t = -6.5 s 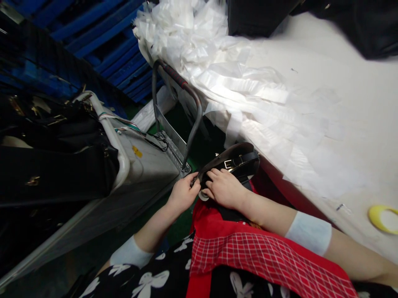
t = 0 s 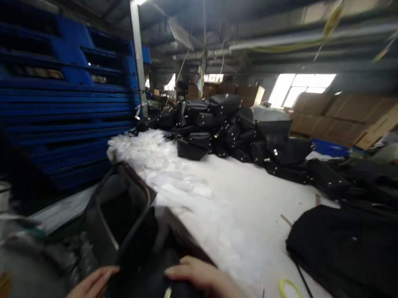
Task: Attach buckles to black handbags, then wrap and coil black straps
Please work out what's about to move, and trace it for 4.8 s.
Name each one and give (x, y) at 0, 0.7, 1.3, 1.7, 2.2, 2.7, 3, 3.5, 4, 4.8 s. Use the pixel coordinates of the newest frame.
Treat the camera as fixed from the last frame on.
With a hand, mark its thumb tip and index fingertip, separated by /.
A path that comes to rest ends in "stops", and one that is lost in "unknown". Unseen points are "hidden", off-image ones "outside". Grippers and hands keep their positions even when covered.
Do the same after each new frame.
black handbag with gold hardware: (152, 265) outside outside outside outside outside outside outside outside outside
left hand: (133, 245)/(140, 240) (176, 296)/(177, 281) (173, 292)/outside outside (158, 259)/(151, 271) (141, 260)/(141, 257) outside outside (143, 278)/(140, 280) outside
right hand: (164, 275)/(165, 283) (184, 264)/(181, 275) (171, 271)/(175, 289) (169, 274)/(169, 291) (180, 262)/(179, 270) (187, 268)/(182, 277) (185, 271)/(180, 283) (185, 273)/(182, 287) (183, 275)/(180, 287) (183, 280)/(178, 289)

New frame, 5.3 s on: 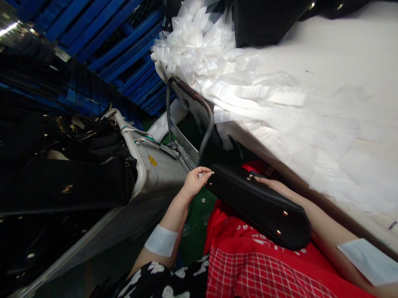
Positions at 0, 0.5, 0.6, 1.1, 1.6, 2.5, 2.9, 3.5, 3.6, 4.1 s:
black handbag with gold hardware: (258, 204) (256, 203) (257, 203) (252, 204) (228, 185) (212, 201) (224, 196) (227, 201) (230, 207) (251, 224)
left hand: (213, 173)/(211, 173) (215, 171)/(212, 172) (215, 171)/(212, 173) (195, 169)/(194, 170) (183, 181)/(183, 177) (173, 191)/(167, 196) (188, 208)/(188, 214) outside (203, 248)/(203, 243) (205, 223)/(203, 214)
right hand: (253, 178)/(250, 182) (254, 178)/(252, 184) (255, 179)/(252, 185) (248, 177)/(244, 179) (234, 223)/(235, 225) (237, 192)/(240, 193) (224, 169)/(228, 175) (213, 190)/(210, 188) (210, 195)/(206, 194) (222, 221)/(214, 214)

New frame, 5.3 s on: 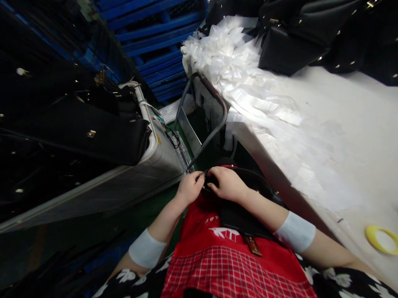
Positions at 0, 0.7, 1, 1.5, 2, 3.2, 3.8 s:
black handbag with gold hardware: (243, 203) (238, 197) (237, 196) (239, 181) (247, 197) (248, 193) (249, 191)
left hand: (204, 177)/(208, 177) (204, 171)/(206, 175) (203, 170)/(204, 175) (197, 158)/(196, 159) (234, 180)/(236, 183) (238, 186)/(236, 188) (240, 188)/(240, 191)
right hand: (209, 186)/(209, 181) (222, 178)/(215, 178) (228, 187)/(217, 186) (243, 197)/(237, 202) (239, 207)/(250, 220) (237, 202)/(235, 208) (240, 191)/(244, 204)

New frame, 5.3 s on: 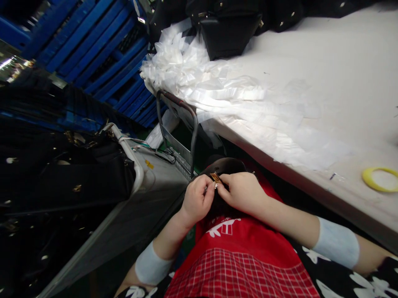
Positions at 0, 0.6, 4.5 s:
right hand: (219, 184)/(224, 187) (217, 176)/(222, 189) (231, 165)/(233, 170)

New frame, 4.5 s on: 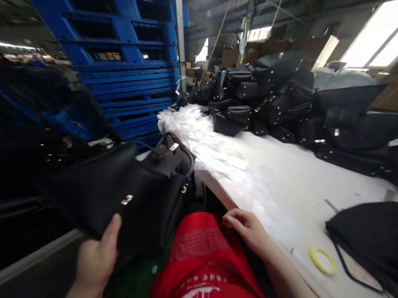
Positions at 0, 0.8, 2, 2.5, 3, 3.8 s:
black handbag with gold hardware: hidden (206, 210) hidden hidden (203, 227) (197, 213)
right hand: (226, 216)/(224, 223) (203, 228)/(204, 211) unknown

